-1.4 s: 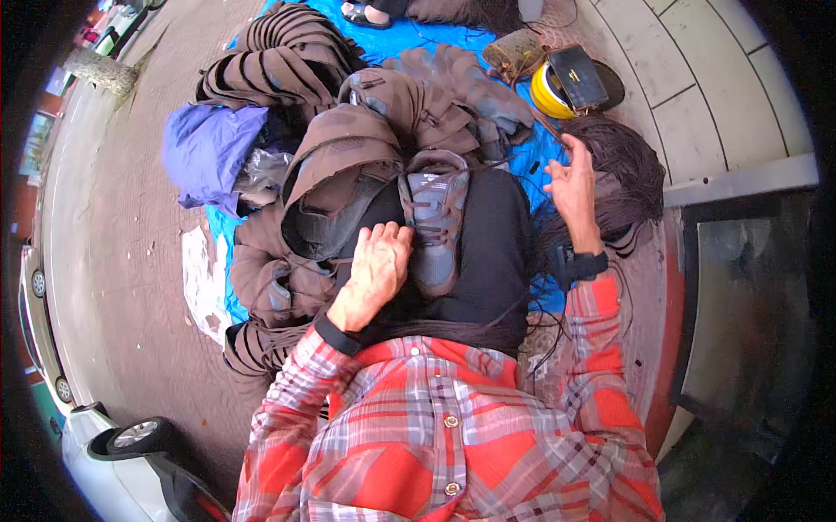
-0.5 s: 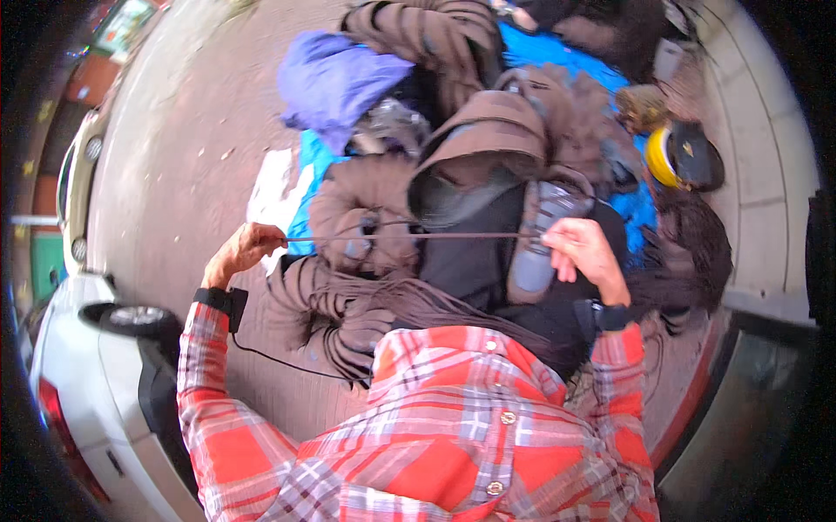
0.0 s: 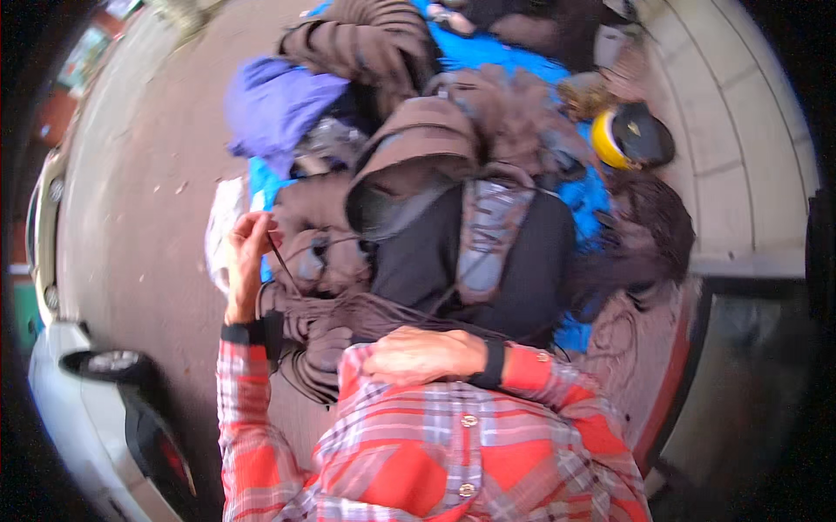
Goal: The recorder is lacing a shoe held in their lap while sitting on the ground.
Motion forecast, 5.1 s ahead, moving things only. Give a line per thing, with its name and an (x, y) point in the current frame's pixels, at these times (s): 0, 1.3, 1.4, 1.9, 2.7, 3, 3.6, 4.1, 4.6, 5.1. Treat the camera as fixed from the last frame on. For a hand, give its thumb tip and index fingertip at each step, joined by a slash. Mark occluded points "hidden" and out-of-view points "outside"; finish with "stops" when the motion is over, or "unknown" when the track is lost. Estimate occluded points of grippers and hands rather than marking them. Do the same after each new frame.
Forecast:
dark brown shoelace: (294, 284) (468, 236) (469, 238) (477, 236) (493, 225) (543, 223) (538, 244) (514, 238) (519, 234) (515, 229)
left hand: (271, 219)/(277, 214) (469, 237)/(462, 236) (468, 237)/(462, 237) (470, 242)/(464, 241) (465, 240)/(456, 237) (462, 253)/(458, 252) (476, 243)/(479, 231) (500, 256)/(503, 232) (499, 254)/(513, 228) (502, 229)/(503, 228)
right hand: (391, 371)/(391, 365) (494, 243)/(478, 231) (491, 246)/(482, 232) (487, 234)/(485, 239) (539, 192)/(535, 171) (637, 219)/(634, 210) (644, 255)/(642, 242) (520, 242)/(523, 239) (531, 241)/(533, 236) (529, 243)/(532, 220)

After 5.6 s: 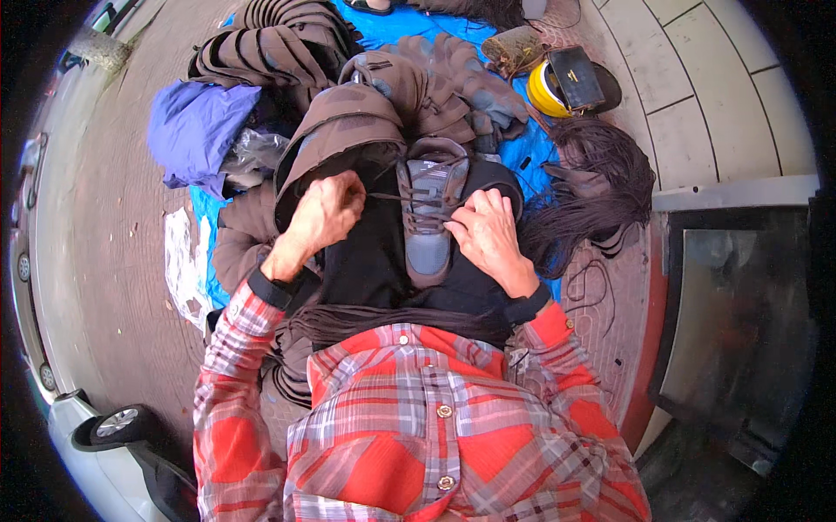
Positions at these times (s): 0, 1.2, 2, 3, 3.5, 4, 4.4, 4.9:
dark brown shoelace: (405, 200) (396, 200) (350, 198) (404, 214) (409, 202) (412, 201) (417, 179) (457, 164)
left hand: (361, 194)/(361, 193) (340, 211)/(348, 214) (172, 208)/(170, 210) (393, 212)/(391, 204) (400, 203)/(396, 202) (403, 206)/(399, 207) (404, 216)/(400, 210) (395, 229)/(401, 214)
right hand: (453, 226)/(461, 223) (455, 219)/(464, 216) (463, 230)/(464, 222) (426, 199)/(421, 185) (419, 204)/(413, 189) (421, 193)/(423, 197) (441, 143)/(442, 139) (529, 124)/(523, 120)

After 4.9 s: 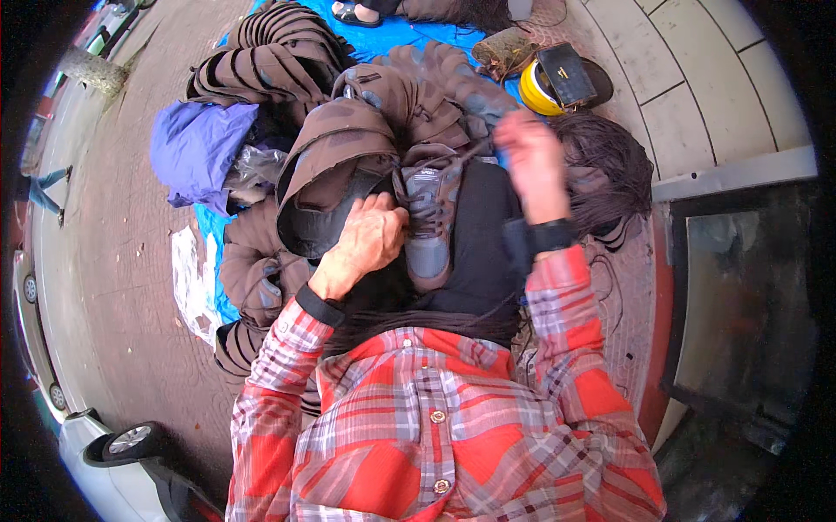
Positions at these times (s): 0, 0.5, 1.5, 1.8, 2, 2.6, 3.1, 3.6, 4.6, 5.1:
dark brown shoelace: (451, 167) (508, 173) (421, 207) (429, 206) (429, 207) (430, 202) (427, 196) (426, 197) (424, 200) (484, 197)
left hand: (395, 235)/(400, 220) (385, 208)/(403, 191) (383, 195)/(388, 193) (416, 198)/(417, 189) (416, 198)/(416, 192) (420, 199)/(422, 193) (419, 195)/(418, 176) (412, 197)/(413, 191) (417, 198)/(413, 191) (380, 217)/(387, 197)
right hand: (518, 123)/(512, 120) (655, 148)/(650, 136) (440, 190)/(442, 183) (455, 202)/(456, 199) (450, 200)/(451, 196) (442, 205)/(444, 202) (441, 202)/(439, 199) (443, 202)/(438, 200) (439, 197)/(438, 193) (611, 220)/(607, 206)

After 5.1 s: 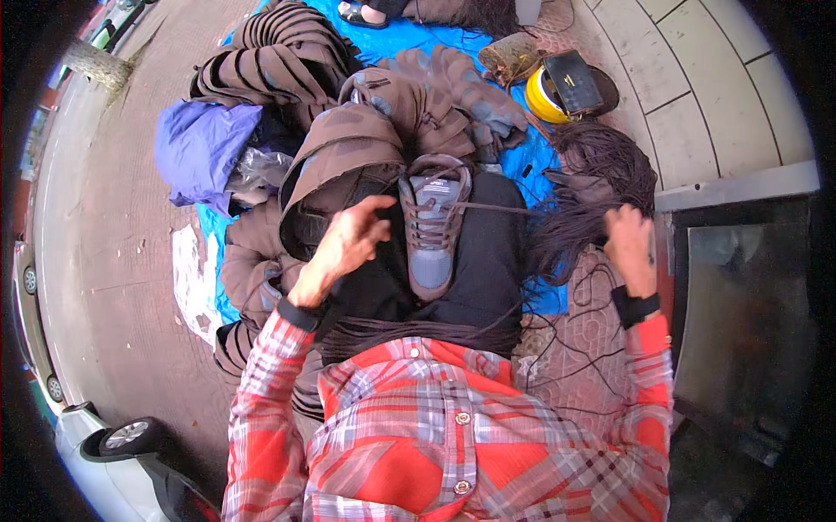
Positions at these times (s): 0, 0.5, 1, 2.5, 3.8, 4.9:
dark brown shoelace: (490, 207) (433, 221) (435, 220) (474, 250) (433, 223) (419, 190)
left hand: (386, 226)/(393, 206) (413, 218)/(421, 208) (420, 217)/(422, 216) (501, 294)/(509, 286) (426, 191)/(429, 186) (389, 115)/(407, 121)
right hand: (615, 235)/(612, 220) (459, 213)/(463, 200) (454, 215)/(466, 205) (550, 198)/(544, 191) (453, 220)/(461, 222) (444, 202)/(441, 183)

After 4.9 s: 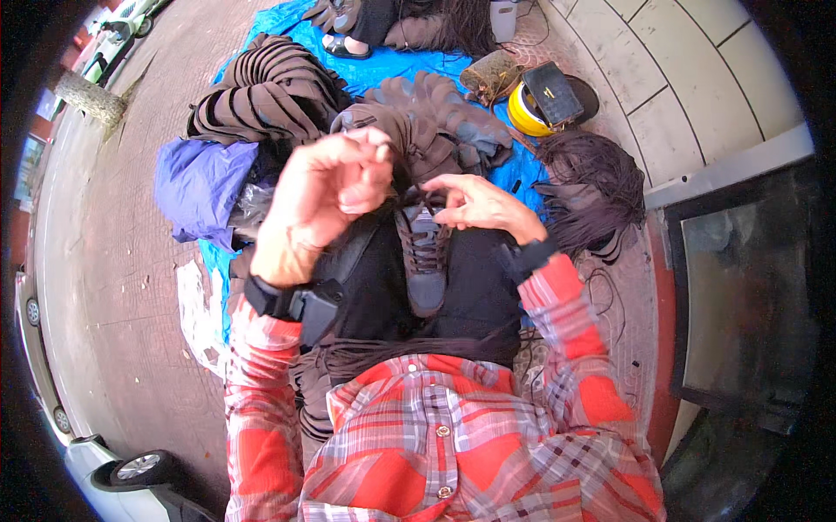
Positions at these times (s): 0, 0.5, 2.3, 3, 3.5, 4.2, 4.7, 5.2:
dark brown shoelace: (405, 215) (479, 180) (459, 220) (442, 214) (456, 215) (454, 219) (454, 218) (434, 245)
nested stack of brown shoe uppers: (342, 232) (342, 232) (342, 232) (342, 232) (342, 232) (342, 232) (342, 232) (332, 204)
left hand: (371, 149)/(388, 152) (427, 210)/(423, 203) (460, 221)/(460, 226) (440, 206)/(443, 213) (453, 220)/(450, 224) (450, 216)/(453, 227) (448, 209)/(453, 218) (372, 202)/(395, 168)
right hand: (433, 223)/(428, 204) (485, 136)/(479, 153) (470, 214)/(473, 211) (447, 224)/(444, 198) (461, 204)/(458, 196) (459, 219)/(462, 211) (456, 212)/(464, 207) (425, 198)/(434, 174)

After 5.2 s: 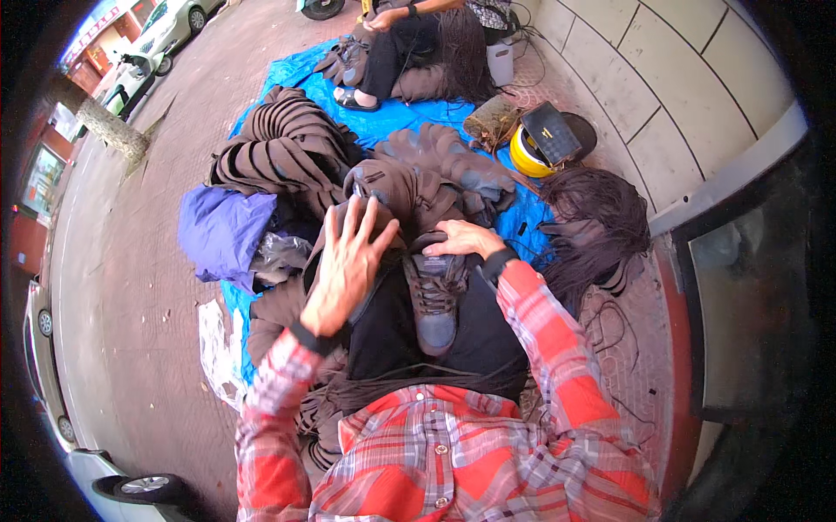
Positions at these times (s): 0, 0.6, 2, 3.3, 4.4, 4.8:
brown and grey shoe upper: hidden (400, 284) (434, 293) stops
dark brown shoelace: hidden hidden hidden hidden (465, 363) (455, 332)
left hand: (379, 253)/(397, 222) (385, 214)/(386, 195) (353, 201)/(360, 187) (411, 289)/(394, 266) (454, 363)/(461, 349) (424, 335)/(429, 331)
right hand: (429, 248)/(437, 225) (412, 269)/(414, 245) (440, 240)/(423, 226) (430, 260)/(445, 229) (472, 380)/(474, 373) (475, 335)/(476, 346)

